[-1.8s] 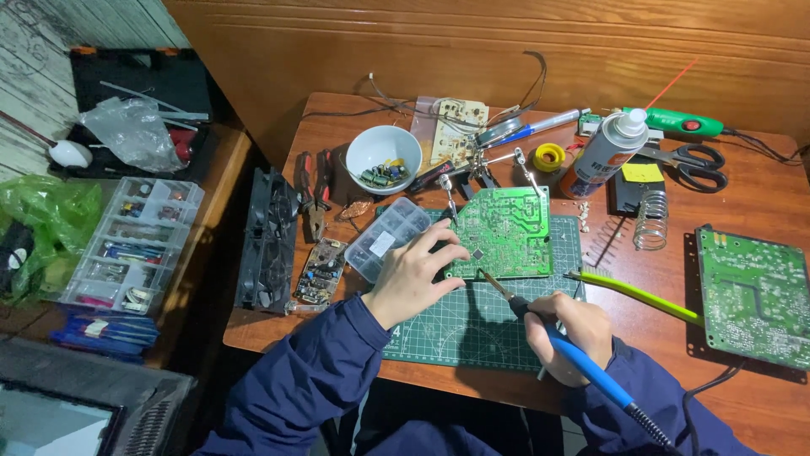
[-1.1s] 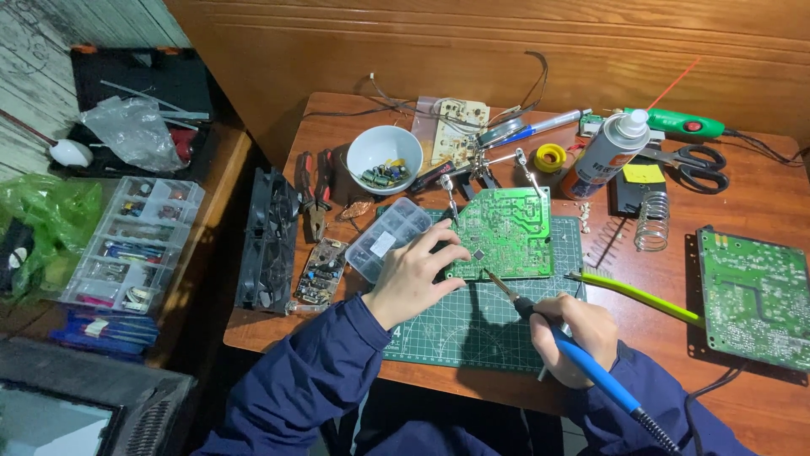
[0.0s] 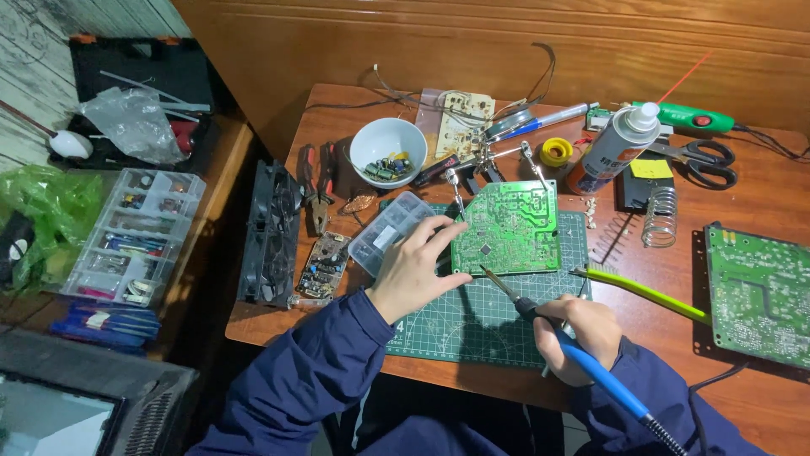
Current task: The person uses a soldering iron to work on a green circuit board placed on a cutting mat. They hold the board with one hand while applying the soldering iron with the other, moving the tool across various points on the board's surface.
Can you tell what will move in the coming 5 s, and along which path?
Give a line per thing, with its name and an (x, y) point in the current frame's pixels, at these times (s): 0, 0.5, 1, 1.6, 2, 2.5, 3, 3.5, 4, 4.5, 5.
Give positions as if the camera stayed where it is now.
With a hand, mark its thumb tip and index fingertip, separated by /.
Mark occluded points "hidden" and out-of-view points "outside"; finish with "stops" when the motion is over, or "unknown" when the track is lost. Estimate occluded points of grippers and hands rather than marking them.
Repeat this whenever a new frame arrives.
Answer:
blue-handled soldering iron: (571, 348) (559, 340) stops
right hand: (540, 320)/(541, 314) (531, 316)/(532, 314) (528, 320)/(529, 313) (523, 322)/(526, 313) (521, 325)/(526, 313) (526, 321)/(529, 313) (524, 321)/(526, 313) (523, 325)/(526, 314) (525, 326)/(527, 314) (528, 318)/(529, 309) (530, 318)/(530, 310)

